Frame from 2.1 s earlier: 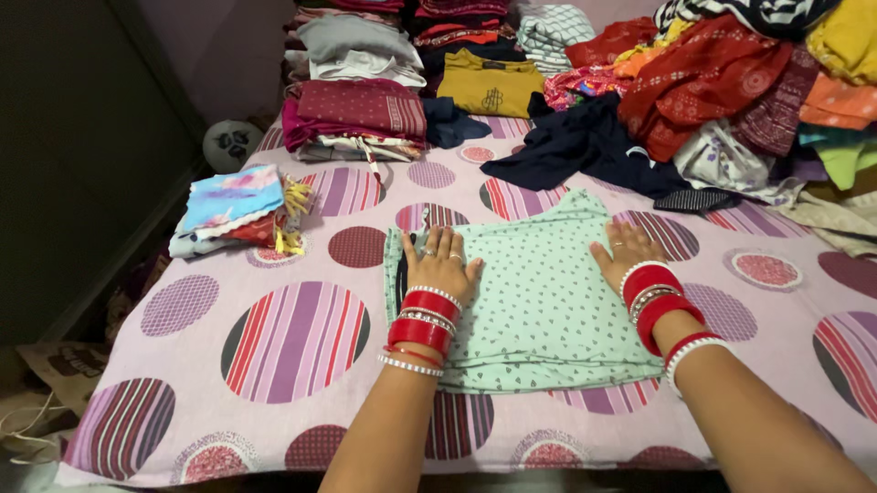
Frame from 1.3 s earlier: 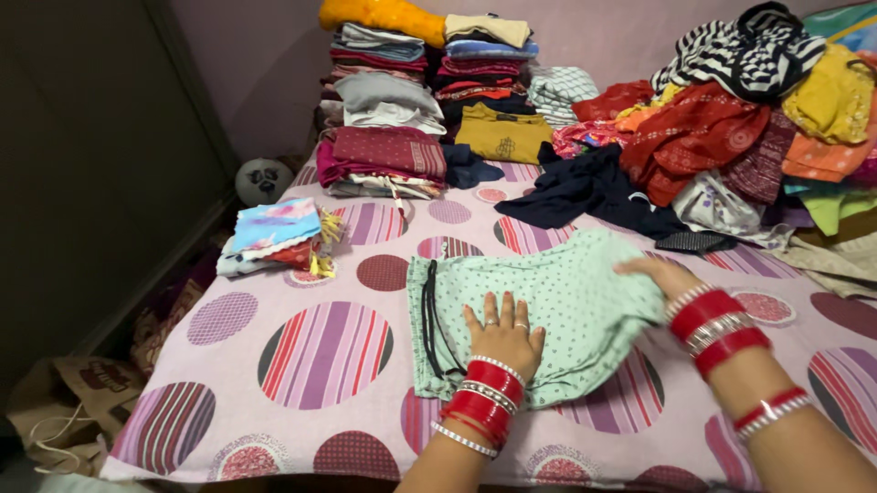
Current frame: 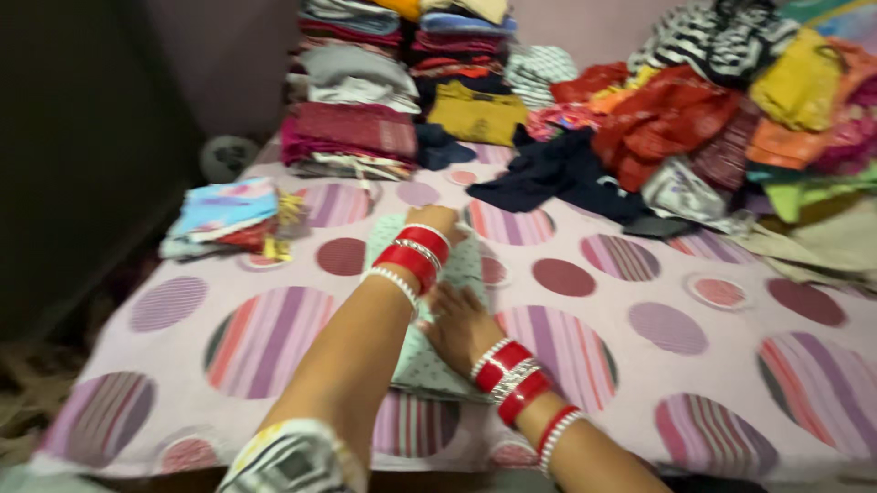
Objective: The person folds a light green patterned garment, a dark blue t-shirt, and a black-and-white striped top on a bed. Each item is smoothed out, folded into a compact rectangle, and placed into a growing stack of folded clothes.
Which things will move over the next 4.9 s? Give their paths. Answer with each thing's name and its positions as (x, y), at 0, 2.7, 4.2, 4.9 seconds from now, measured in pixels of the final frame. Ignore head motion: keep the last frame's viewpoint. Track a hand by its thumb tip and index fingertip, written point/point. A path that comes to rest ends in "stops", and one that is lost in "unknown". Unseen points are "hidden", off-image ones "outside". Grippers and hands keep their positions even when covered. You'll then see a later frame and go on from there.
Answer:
light green patterned garment: (432, 312) outside hidden hidden
dark blue t-shirt with whale print: (555, 175) (555, 175) (555, 175) (528, 224)
left hand: (466, 234)/(455, 225) outside (478, 262)/(457, 236) (479, 257)/(482, 225)

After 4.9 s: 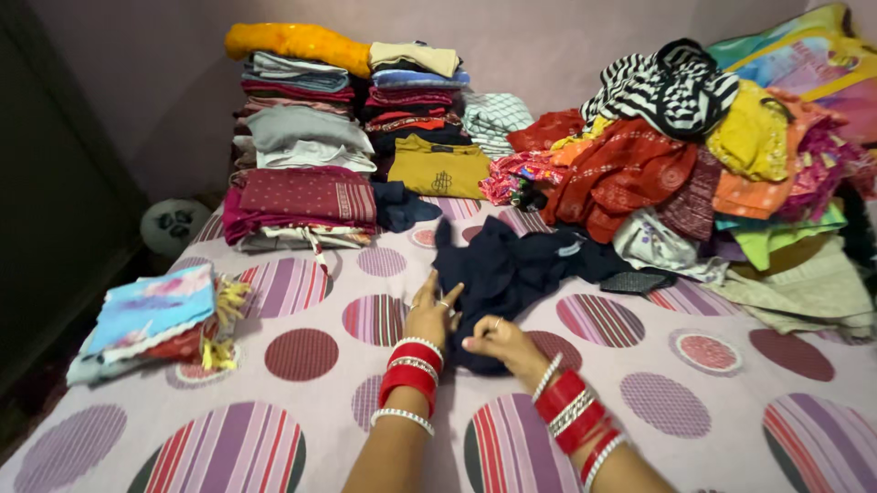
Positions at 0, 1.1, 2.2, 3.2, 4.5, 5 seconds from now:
dark blue t-shirt with whale print: (504, 281) (505, 384) (497, 268) (463, 286) (516, 177) (470, 173)
left hand: (455, 318)/(455, 283) (492, 309)/(450, 251) (416, 161)/(421, 140) (267, 269)/(234, 221) outside outside
right hand: (470, 341)/(480, 339) (495, 242)/(486, 228) outside outside outside outside

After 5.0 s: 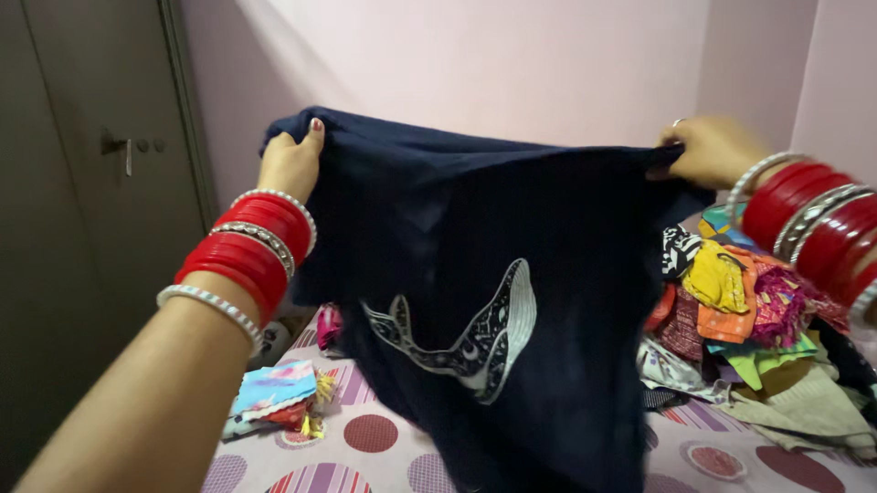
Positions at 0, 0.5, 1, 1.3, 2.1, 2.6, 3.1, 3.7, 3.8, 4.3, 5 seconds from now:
dark blue t-shirt with whale print: (486, 294) (483, 361) (464, 240) (479, 387) (534, 456) (527, 479) (531, 465) (511, 443) (509, 445) (516, 439) (530, 423)
left hand: (317, 117)/(310, 158) (364, 230)/(349, 224) (363, 204)/(356, 185) (392, 420)/(379, 403) (474, 471)/(466, 459) (398, 437)/(384, 415) (400, 437)/(386, 417) (412, 399)/(385, 384) (414, 394)/(386, 379) (402, 368)/(382, 362) (396, 382)/(376, 373)
right hand: (653, 172)/(666, 157) (626, 220)/(610, 225) (649, 227)/(614, 200) (664, 396)/(641, 388) outside/(508, 477) (669, 471)/(678, 445) (471, 465)/(480, 433) (602, 403)/(612, 393) (595, 390)/(609, 385) (603, 352)/(618, 346) (478, 431)/(466, 399)

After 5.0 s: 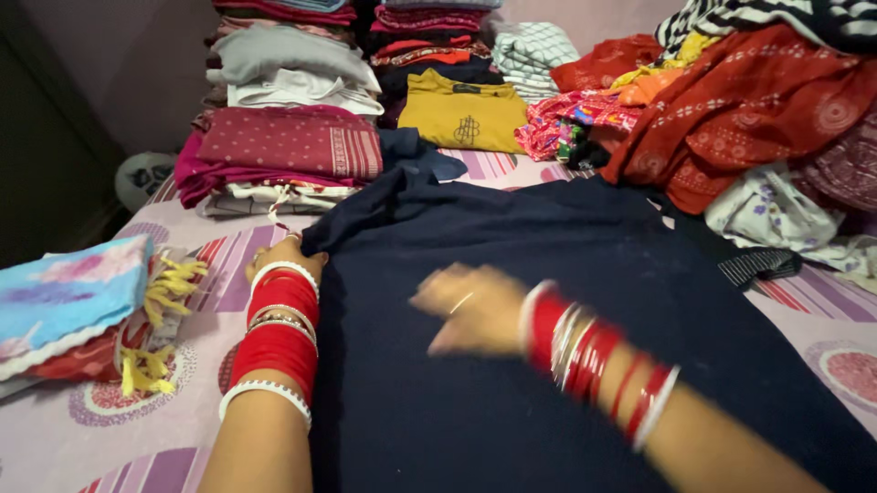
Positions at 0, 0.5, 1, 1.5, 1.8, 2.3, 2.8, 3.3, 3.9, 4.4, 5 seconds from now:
dark blue t-shirt with whale print: (534, 322) (508, 349) (570, 424) (535, 413) (548, 425) (542, 430) outside (555, 365) (523, 346) (528, 296) (526, 333)
left hand: (326, 258)/(296, 242) (337, 262)/(290, 239) (321, 364)/(282, 326) (317, 356)/(282, 319) (324, 360)/(286, 322) (358, 395)/(297, 338) outside outside/(265, 492) (275, 336)/(276, 321) (295, 344)/(291, 323) (244, 407)/(243, 395)
right hand: (455, 350)/(435, 298) (598, 273)/(613, 241) outside/(413, 432) (756, 388)/(793, 343) (554, 429)/(571, 367) (648, 415)/(679, 356) outside (858, 450)/(810, 418) (760, 325)/(740, 313) (750, 335)/(736, 321) (778, 372)/(781, 332)

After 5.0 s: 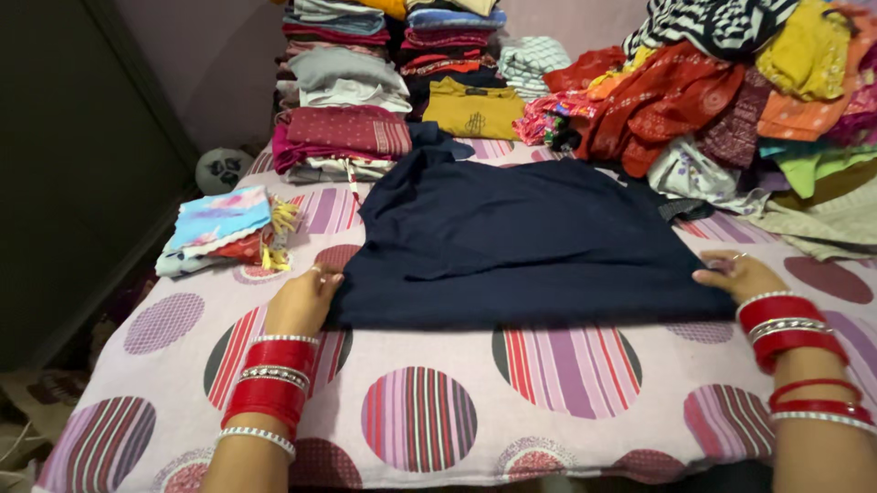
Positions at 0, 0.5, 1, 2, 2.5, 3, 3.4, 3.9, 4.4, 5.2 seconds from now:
dark blue t-shirt with whale print: (514, 246) (518, 251) (509, 248) (527, 251) (533, 256) (530, 254) (534, 256) (537, 253) (537, 252) (525, 250)
left hand: (340, 278)/(336, 276) (473, 309)/(475, 293) (396, 276)/(378, 257) (402, 281)/(360, 234) (405, 291)/(386, 228) (397, 257)/(395, 244) (401, 262)/(384, 231) (406, 268)/(395, 245) (408, 294)/(365, 243) (413, 272)/(384, 243)
right hand: (693, 279)/(699, 255) (502, 319)/(491, 285) (637, 260)/(631, 237) (442, 278)/(416, 246) (510, 309)/(460, 286) (499, 278)/(482, 263) (497, 279)/(486, 278) (496, 297)/(489, 257) (499, 303)/(495, 253) (502, 281)/(513, 242)

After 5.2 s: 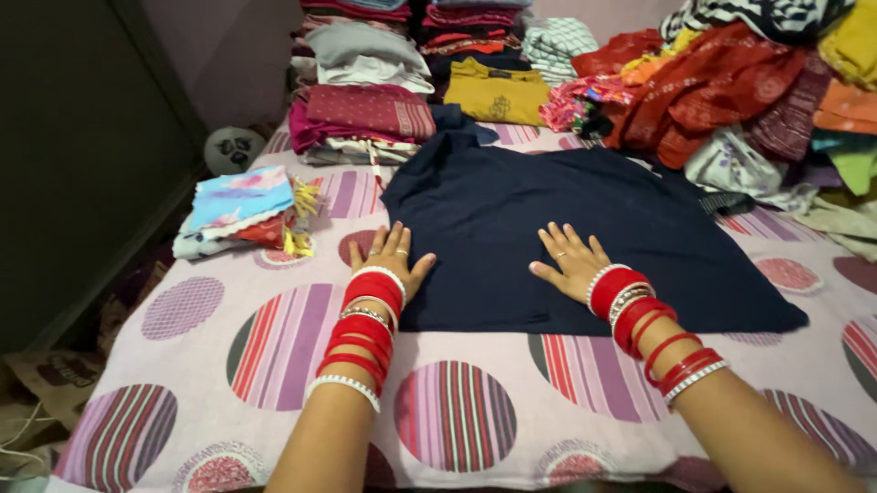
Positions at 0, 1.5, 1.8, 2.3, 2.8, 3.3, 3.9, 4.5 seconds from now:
dark blue t-shirt with whale print: (555, 240) (544, 289) (530, 275) (534, 267) (543, 268) (532, 265) (536, 265) (530, 270)
left hand: (436, 260)/(406, 228) (468, 261)/(451, 238) (419, 225)/(393, 199) (415, 212)/(403, 199) (410, 209)/(397, 197) (434, 206)/(398, 189) (442, 200)/(395, 182) (418, 191)/(388, 167)
right hand: (529, 272)/(540, 231) (586, 284)/(572, 261) (610, 238)/(615, 212) (537, 208)/(541, 189) (457, 222)/(453, 202) (629, 184)/(632, 173) (605, 174)/(613, 154) (617, 177)/(613, 163)

